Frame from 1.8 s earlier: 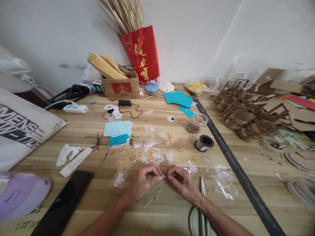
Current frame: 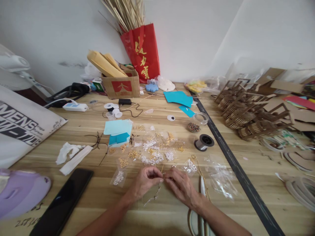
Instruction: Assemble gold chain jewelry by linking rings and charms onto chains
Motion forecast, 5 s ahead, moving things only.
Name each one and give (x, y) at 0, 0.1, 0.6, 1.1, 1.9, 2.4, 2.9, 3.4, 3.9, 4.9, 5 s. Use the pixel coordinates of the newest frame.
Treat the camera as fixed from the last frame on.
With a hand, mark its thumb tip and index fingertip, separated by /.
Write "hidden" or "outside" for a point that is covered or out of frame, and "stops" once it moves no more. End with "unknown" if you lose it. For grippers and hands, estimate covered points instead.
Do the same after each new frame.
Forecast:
left hand: (165, 181)/(161, 179) (165, 182)/(162, 181) (165, 177)/(161, 179) (165, 179)/(161, 180) (164, 180)/(160, 180) (164, 180)/(160, 180) (162, 179)/(162, 181) (162, 179)/(165, 185) (165, 178)/(164, 182) (161, 171)/(158, 173) (162, 172)/(159, 174)
right hand: (167, 180)/(163, 182) (167, 182)/(163, 183) (171, 179)/(167, 173) (168, 180)/(162, 177) (167, 183)/(162, 182) (167, 177)/(165, 178) (166, 178)/(164, 180) (165, 179)/(166, 183) stops

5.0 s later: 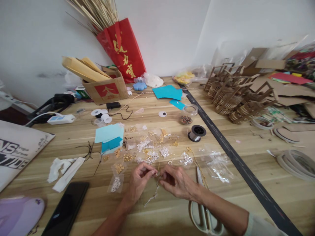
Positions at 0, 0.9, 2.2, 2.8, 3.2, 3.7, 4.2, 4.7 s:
gold chain with charms and ring clasp: (157, 185) (157, 186) (156, 191) stops
left hand: (156, 171)/(154, 173) (161, 176)/(160, 174) (166, 182)/(164, 181) (164, 180)/(162, 183) (164, 182)/(163, 185) (164, 183)/(163, 188) stops
right hand: (163, 182)/(162, 181) (160, 178)/(161, 180) (163, 173)/(165, 178) (165, 173)/(164, 177) (164, 174)/(166, 178) (164, 174)/(166, 178) (165, 173)/(166, 178) (165, 170)/(167, 174)

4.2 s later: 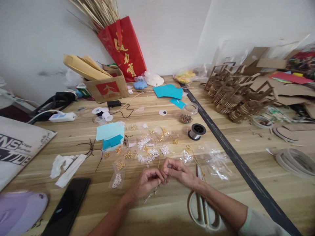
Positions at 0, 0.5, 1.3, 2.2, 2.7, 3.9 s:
scissors with cream handles: (202, 199) (202, 199) (202, 199) (202, 199) (202, 199) (195, 197)
left hand: (164, 181)/(164, 184) (166, 180)/(165, 183) (166, 183)/(166, 186) (160, 176)/(161, 176) (156, 175)/(155, 178) (154, 173)/(154, 174)
right hand: (165, 170)/(166, 174) (165, 167)/(167, 171) (165, 168)/(166, 172) (161, 175)/(166, 181) (179, 178)/(181, 182) (212, 229)/(186, 188)

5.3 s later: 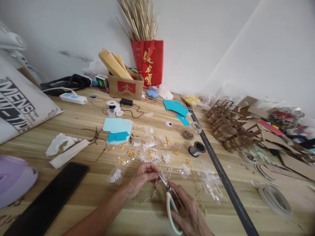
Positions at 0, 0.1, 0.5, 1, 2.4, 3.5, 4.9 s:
gold chain with charms and ring clasp: (156, 186) (156, 186) (157, 187) (156, 186) (156, 186) (158, 183) (164, 186)
scissors with cream handles: (170, 195) (170, 195) (169, 194) (170, 193) (170, 193) (191, 212) (193, 212)
left hand: (161, 176)/(158, 174) (161, 176)/(158, 175) (162, 177)/(159, 176) (162, 176)/(159, 175) (163, 179)/(161, 172) (158, 175)/(158, 176) (154, 197)/(156, 202)
right hand: (168, 209)/(165, 184) (168, 209)/(165, 183) (168, 208)/(165, 183) (169, 205)/(164, 183) (172, 203)/(166, 183) (198, 216)/(185, 205) (178, 180)/(176, 180)

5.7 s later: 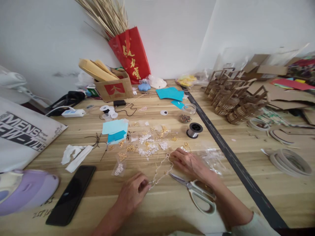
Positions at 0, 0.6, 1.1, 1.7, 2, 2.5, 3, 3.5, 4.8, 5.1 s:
gold chain with charms and ring clasp: (159, 173) (161, 173) (163, 172) (162, 173) (163, 172) (162, 174) (163, 171) (166, 165) stops
left hand: (148, 185)/(148, 188) (148, 188)/(150, 194) (148, 188)/(152, 191) (147, 186)/(150, 190) (148, 186)/(150, 191) (164, 158)/(170, 157) (154, 160)/(157, 163) (157, 183)/(157, 186) (152, 183)/(151, 188) (151, 184)/(150, 189)
right hand: (175, 160)/(172, 160) (173, 159)/(170, 159) (176, 154)/(175, 159) (178, 156)/(174, 158) (175, 154)/(175, 157) (175, 155)/(174, 158) (176, 151)/(176, 154) (178, 147)/(178, 150) (160, 181)/(159, 185) (160, 182)/(160, 185)

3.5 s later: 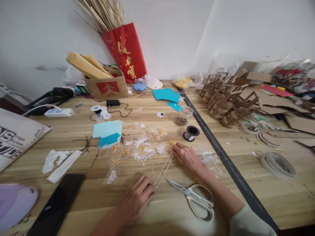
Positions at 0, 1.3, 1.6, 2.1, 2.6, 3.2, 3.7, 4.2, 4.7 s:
left hand: (154, 192)/(154, 195) (148, 191)/(147, 198) (148, 193)/(147, 198) (149, 192)/(150, 198) (148, 190)/(146, 197) (147, 175)/(141, 187) (150, 193)/(152, 193) (151, 193)/(150, 197) (153, 195)/(154, 199)
right hand: (176, 151)/(175, 154) (157, 189)/(156, 194) (157, 190)/(157, 194) (156, 190)/(154, 191) (155, 193)/(156, 192) (180, 155)/(182, 169) (173, 158)/(172, 163) (172, 161)/(170, 162) (172, 159)/(168, 157)

